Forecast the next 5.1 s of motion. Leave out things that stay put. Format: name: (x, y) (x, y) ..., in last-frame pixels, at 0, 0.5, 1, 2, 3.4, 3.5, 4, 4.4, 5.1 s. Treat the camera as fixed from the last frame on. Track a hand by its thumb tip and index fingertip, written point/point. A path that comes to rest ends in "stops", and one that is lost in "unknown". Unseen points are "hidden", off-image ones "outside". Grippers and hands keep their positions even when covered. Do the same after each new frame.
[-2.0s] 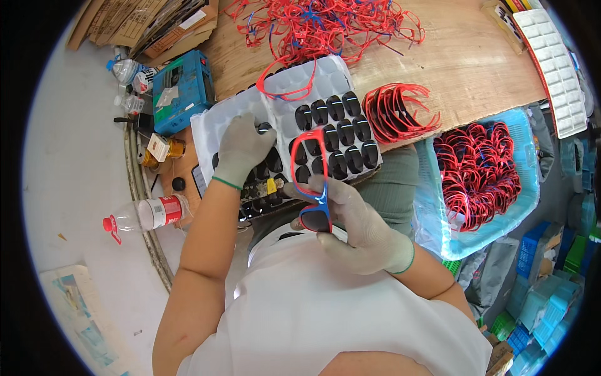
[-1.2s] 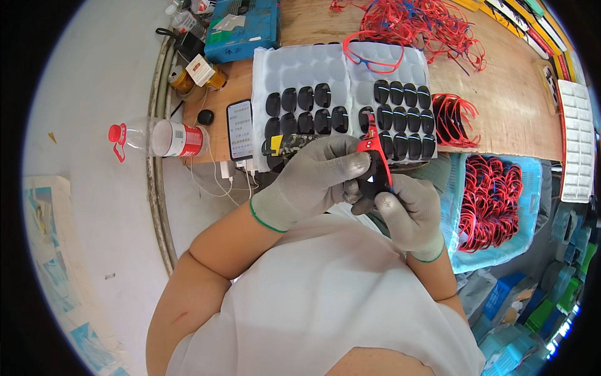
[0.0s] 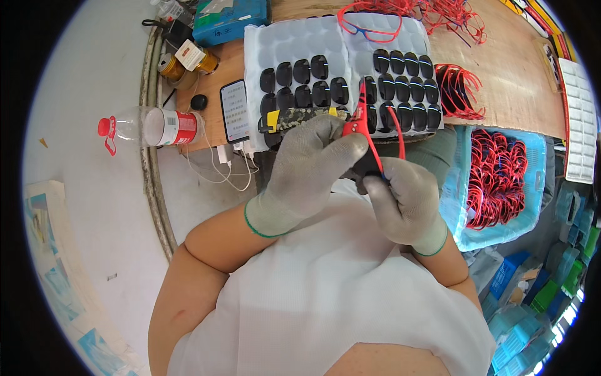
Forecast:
red and blue sunglasses frame: (373, 152) (379, 140) (407, 150) (470, 82) hidden hidden (474, 86) stops
red and blue sunglasses frame: (368, 26) (368, 26) (368, 26) (368, 26) (272, 84) (321, 91) (356, 121) (346, 141) (346, 158)
dark sunglass lens: (367, 164) (381, 143) (405, 161) hidden hidden hidden hidden hidden hidden
dark sunglass lens: (426, 67) (426, 67) (426, 67) (426, 67) (434, 62) (442, 66) (401, 147) (359, 150) (365, 161)
left hand: (360, 137)/(358, 147) (368, 162)/(374, 155) (391, 173)/(398, 165) (390, 77)/(391, 78) (282, 101)/(278, 74) (333, 134)/(333, 98) (356, 147)/(367, 131) (341, 167)/(358, 157) (338, 181)/(342, 172)
right hand: (373, 178)/(369, 178) (383, 173)/(380, 171) (398, 187)/(400, 181) (464, 88)/(463, 88) (437, 68)/(435, 66) (450, 69)/(448, 65) (419, 147)/(410, 115) (381, 143)/(375, 121) (387, 153)/(360, 159)

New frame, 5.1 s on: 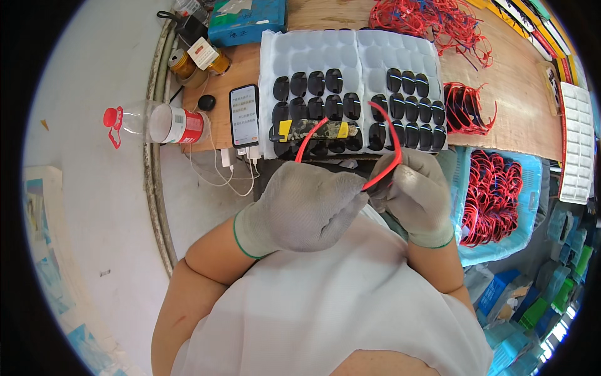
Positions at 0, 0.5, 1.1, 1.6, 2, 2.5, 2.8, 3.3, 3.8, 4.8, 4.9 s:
red and blue sunglasses frame: (362, 174) (370, 164) (387, 127) (418, 142) (403, 144) (395, 146) (403, 153) (387, 148) (426, 146) (471, 112) (471, 112)
dark sunglass lens: (381, 179) (390, 166) (426, 138) hidden hidden hidden hidden hidden hidden hidden hidden
dark sunglass lens: (333, 81) (333, 81) (330, 77) (388, 135) (394, 151) (390, 154) (403, 166) (373, 150) (410, 140) hidden hidden
left hand: (352, 195)/(356, 187) (365, 194)/(378, 161) (337, 82)/(319, 69) (384, 125)/(380, 119) (387, 136)/(384, 131) (382, 135)/(372, 142) (398, 149)/(391, 155) (348, 139)/(358, 138) (398, 161)/(375, 142) (366, 8)/(359, 7) (368, 1)/outside
right hand: (401, 172)/(374, 176) (378, 186)/(376, 188) (405, 175)/(409, 144) (416, 168)/(418, 137) (397, 170)/(390, 160) (401, 175)/(391, 168) (406, 185)/(397, 185) (381, 182)/(390, 180) (406, 189)/(421, 190) (476, 108)/(470, 106) (478, 108)/(469, 107)

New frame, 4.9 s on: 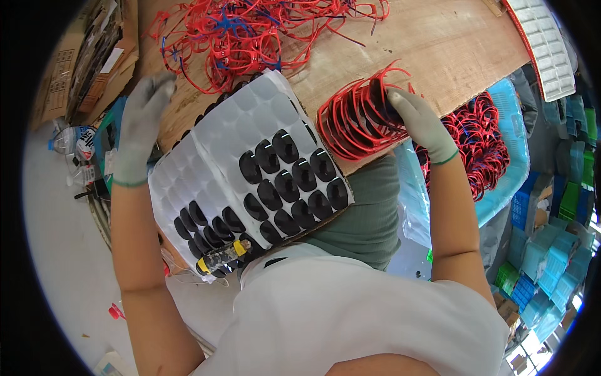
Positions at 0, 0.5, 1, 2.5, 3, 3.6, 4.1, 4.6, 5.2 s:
red and blue sunglasses frame: hidden hidden hidden hidden hidden hidden hidden (168, 92) (203, 295)
tangled pile of red frames: (249, 33) (249, 33) (249, 33) (249, 33) (249, 33) (249, 33) (261, 21) (252, 33) (252, 33)
small bunch of red frames: hidden hidden hidden (181, 32) (182, 79) (178, 97) stops
left hand: (174, 92)/(176, 85) (182, 79)/(178, 74) (373, 164)/(379, 123) (183, 17)/(168, 13) (188, 69)/(182, 61) (196, 2)/outside (188, 49)/(187, 42) (171, 89)/(164, 104) (156, 272)/(170, 275)
right hand: (389, 96)/(380, 95) (381, 117)/(375, 101) (374, 106)/(387, 102) (406, 213)/(428, 188) (373, 224)/(392, 197) (375, 225)/(391, 197) (374, 223)/(390, 195) (370, 220)/(387, 192) (380, 232)/(386, 207)

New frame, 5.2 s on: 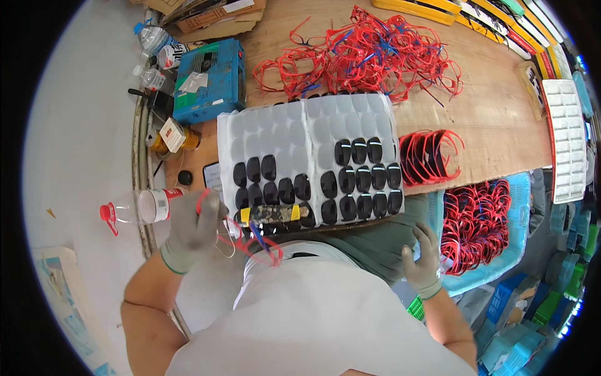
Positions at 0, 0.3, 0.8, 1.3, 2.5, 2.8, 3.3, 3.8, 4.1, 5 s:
red and blue sunglasses frame: (246, 235) (316, 274) (300, 276) (264, 263) (270, 257) (249, 225) (304, 254) (301, 271) (292, 275) (332, 300)
dark sunglass lens: (374, 149) (374, 149) (374, 149) (374, 149) (395, 131) (380, 168) (321, 260) (311, 277) (307, 280) (337, 300)
left hand: (215, 188)/(218, 202) (290, 234)/(290, 234) (269, 276)/(266, 254) (269, 281)/(273, 272) (272, 272)/(277, 259) (258, 244)/(266, 230) (304, 270)/(311, 260) (292, 288)/(302, 281) (293, 295)/(297, 282) (318, 317)/(332, 304)
right hand: (405, 249)/(417, 229) (331, 291)/(346, 233) (318, 250)/(307, 243) (360, 202)/(357, 190) (398, 134)/(403, 123) (388, 182)/(384, 162) (340, 267)/(336, 253) (327, 275)/(307, 266) (326, 275)/(302, 266) (359, 305)/(338, 300)

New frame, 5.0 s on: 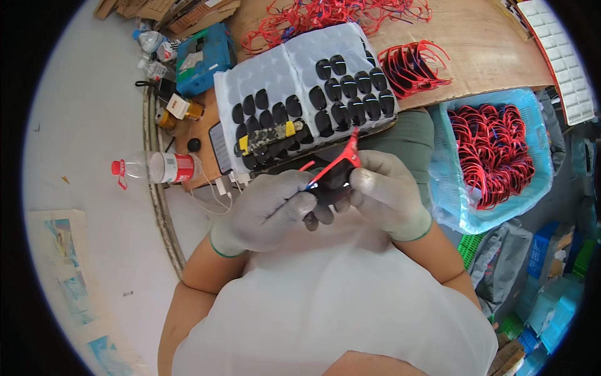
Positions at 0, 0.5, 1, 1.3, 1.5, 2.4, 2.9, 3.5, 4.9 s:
red and blue sunglasses frame: (324, 177) (303, 185) (298, 170) (296, 165) (297, 156) (292, 156) (361, 130) (324, 141) (333, 125)
dark sunglass lens: (333, 182) (322, 191) (302, 177) (291, 169) (289, 158) (299, 167) hidden hidden hidden
dark sunglass lens: (261, 99) (261, 99) (261, 99) (261, 99) (261, 99) (258, 92) (288, 104) (327, 150) (339, 138)
left hand: (310, 199)/(329, 191) (306, 212)/(314, 193) (291, 198)/(294, 180) (278, 189)/(282, 180) (275, 180)/(287, 156) (269, 101)/(267, 100) (284, 102)/(279, 95) (286, 131)/(301, 134) (308, 145)/(316, 135)
right hand: (357, 176)/(332, 179) (343, 175)/(326, 186) (327, 160)/(312, 175) (312, 161)/(300, 171) (304, 174)/(301, 166) (326, 184)/(325, 174) (350, 168)/(343, 134) (328, 163)/(314, 159) (329, 156)/(326, 150)

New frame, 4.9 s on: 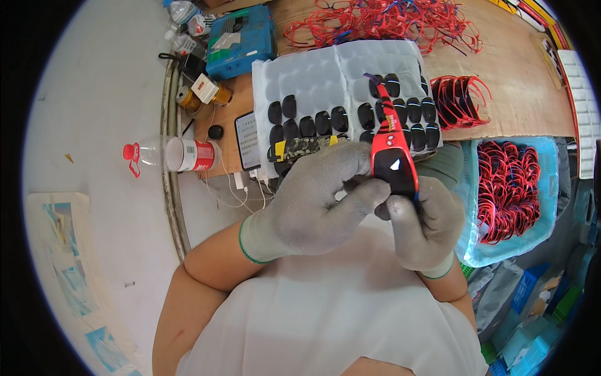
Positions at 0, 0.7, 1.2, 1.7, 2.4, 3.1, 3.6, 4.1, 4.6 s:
red and blue sunglasses frame: (396, 164) (411, 148) (482, 82) (470, 102) (477, 98) stops
red and blue sunglasses frame: hidden hidden hidden (293, 43) (295, 4) (273, 125) (339, 160) (342, 179) (349, 186)
dark sunglass lens: (394, 174) (432, 136) (484, 67) hidden hidden hidden hidden hidden hidden
dark sunglass lens: (392, 85) (392, 85) (392, 85) (392, 85) (392, 83) (393, 83) (359, 168) (359, 185) (364, 194)
left hand: (378, 190)/(386, 179) (417, 141)/(408, 138) (325, 14)/(320, 12) (292, 32)/(281, 38) outside/(300, 0) (284, 149)/(281, 140) (342, 184)/(346, 176) (339, 206)/(346, 197) (342, 209)/(344, 210)
right hand: (391, 200)/(389, 193) (420, 170)/(427, 161) (479, 95)/(480, 94) (474, 101)/(473, 100) (403, 94)/(405, 82) (399, 100)/(392, 87) (366, 174)/(374, 152) (379, 171)/(361, 183) (388, 180)/(359, 180)

